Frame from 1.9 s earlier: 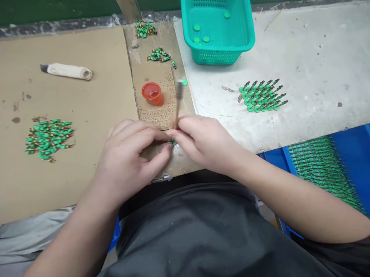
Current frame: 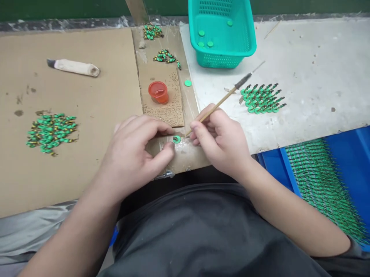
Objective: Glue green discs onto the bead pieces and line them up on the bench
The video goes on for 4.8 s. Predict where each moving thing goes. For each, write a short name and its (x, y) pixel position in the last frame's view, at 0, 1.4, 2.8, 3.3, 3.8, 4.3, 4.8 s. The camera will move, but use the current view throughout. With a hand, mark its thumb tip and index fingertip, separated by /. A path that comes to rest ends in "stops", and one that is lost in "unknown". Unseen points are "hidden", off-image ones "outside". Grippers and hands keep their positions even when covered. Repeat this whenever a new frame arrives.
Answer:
wooden glue brush: (224, 99) (239, 98) (234, 127) (303, 155) (314, 148) (294, 163) (157, 130)
bead piece on a green disc: (176, 139) (180, 139) (192, 158) (253, 112) (262, 115) (271, 118) (271, 118)
left hand: (170, 141)/(172, 138) (170, 139)/(175, 139) (206, 148)/(175, 157) (261, 109)/(247, 112) (277, 111)/(271, 113) (130, 185)/(128, 164) (108, 192)/(105, 170)
right hand: (186, 125)/(193, 134) (198, 117)/(202, 127) (219, 137)/(218, 147) (288, 153)/(280, 159) (297, 143)/(286, 149) (271, 169)/(258, 175) (149, 150)/(147, 151)

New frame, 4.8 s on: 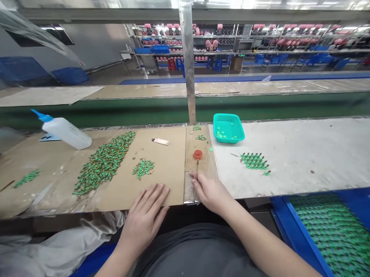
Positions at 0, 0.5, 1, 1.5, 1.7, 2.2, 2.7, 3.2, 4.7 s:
wooden glue brush: (197, 171) (204, 167) (223, 170) (243, 163) (244, 164) (253, 166) (261, 176) (265, 190) (216, 137)
green disc: (211, 149) (211, 149) (211, 149) (211, 149) (211, 149) (211, 149) hidden hidden (204, 183)
left hand: (162, 207)/(169, 189) (166, 205)/(171, 187) (161, 195)/(165, 188) (226, 141)/(222, 136) (232, 143)/(230, 136) (232, 143)/(229, 137) (220, 156)/(217, 149) (216, 163)/(212, 164) (196, 203)/(202, 190)
right hand: (192, 181)/(189, 182) (198, 177)/(199, 182) (220, 180)/(217, 177) (240, 174)/(233, 172) (244, 176)/(236, 175) (254, 178)/(247, 177) (261, 187)/(254, 185) (262, 196)/(254, 193) (202, 143)/(201, 146)

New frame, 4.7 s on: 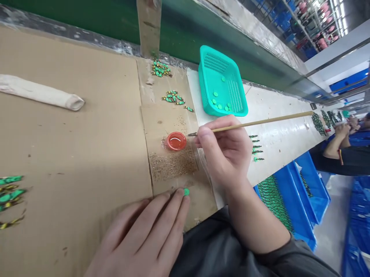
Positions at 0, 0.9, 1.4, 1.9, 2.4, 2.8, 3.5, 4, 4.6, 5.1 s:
wooden glue brush: (251, 124) (227, 130) (227, 134) (255, 223) (248, 209) (246, 211) (256, 162) (226, 124) (255, 197) (255, 202)
right hand: (199, 127)/(199, 137) (181, 135)/(186, 148) (178, 137)/(185, 151) (204, 194)/(199, 199) (194, 194)/(196, 205) (193, 194)/(195, 207) (203, 157)/(202, 167) (178, 136)/(187, 152) (203, 190)/(204, 200) (197, 194)/(200, 207)

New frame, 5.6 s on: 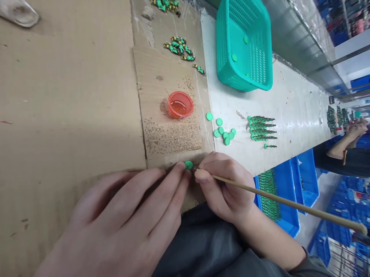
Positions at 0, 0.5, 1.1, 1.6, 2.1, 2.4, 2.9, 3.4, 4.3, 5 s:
wooden glue brush: (277, 199) (285, 156) (303, 186) (264, 201) (249, 189) (250, 192) (258, 178) (288, 201) (246, 152) (248, 156)
green and gold bead piece: hidden hidden hidden hidden hidden hidden hidden (251, 234) (192, 168) (197, 170)
left hand: (161, 219)/(186, 190) (178, 197)/(198, 170) unknown
right hand: (197, 176)/(202, 191) (239, 156)/(233, 168) (260, 180)/(237, 175) (248, 182)/(243, 156) (243, 173)/(234, 153) (244, 173)/(236, 156) (258, 166)/(255, 160) unknown

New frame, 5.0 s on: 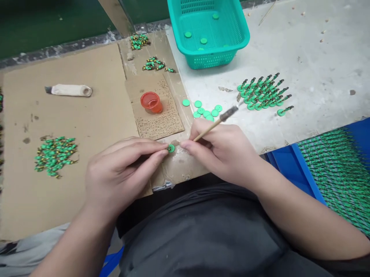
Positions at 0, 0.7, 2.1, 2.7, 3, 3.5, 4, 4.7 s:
wooden glue brush: (214, 125) (193, 121) (209, 107) (191, 113) (184, 121) (227, 112) (221, 130) (245, 168)
green disc: (171, 148) hidden (172, 149) (172, 149) (172, 149) (171, 150) (139, 158) (209, 139)
green and gold bead piece: (170, 148) hidden (168, 151) (170, 149) (169, 149) (167, 150) (123, 153) (207, 135)
left hand: (165, 151)/(169, 153) (164, 148)/(168, 150) (161, 151)/(169, 149) (168, 150)/(168, 150) (166, 150)/(165, 153) (166, 151)/(171, 147) (117, 143)/(132, 148) (209, 134)/(195, 139)
right hand: (178, 143)/(191, 155) (162, 147)/(165, 153) (165, 133)/(185, 148) (159, 142)/(177, 153) (159, 145)/(164, 153) (183, 128)/(200, 139) (187, 144)/(198, 154) (216, 177)/(220, 179)

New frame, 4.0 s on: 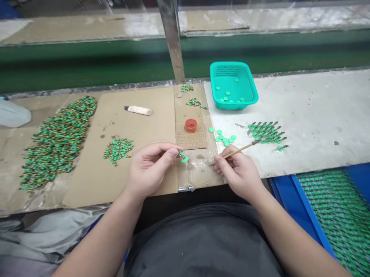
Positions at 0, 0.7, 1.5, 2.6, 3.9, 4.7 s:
wooden glue brush: (237, 152) (253, 181) (314, 180) (333, 157) (241, 158) (217, 99)
green disc: (185, 159) (233, 155) hidden (274, 145) stops
green and gold bead piece: (181, 154) (233, 152) hidden (279, 143) stops
green disc: (211, 129) (211, 129) (211, 129) (211, 129) (197, 159) (197, 161)
left hand: (183, 148)/(180, 153) (235, 151)/(222, 153) (279, 136)/(271, 139) (216, 115)/(211, 120) (193, 160)/(196, 160) (188, 179)/(197, 168)
right hand: (213, 157)/(219, 166) (232, 182)/(233, 187) (297, 172)/(292, 180) (323, 166)/(311, 169) (222, 156)/(220, 164) (191, 110)/(194, 118)

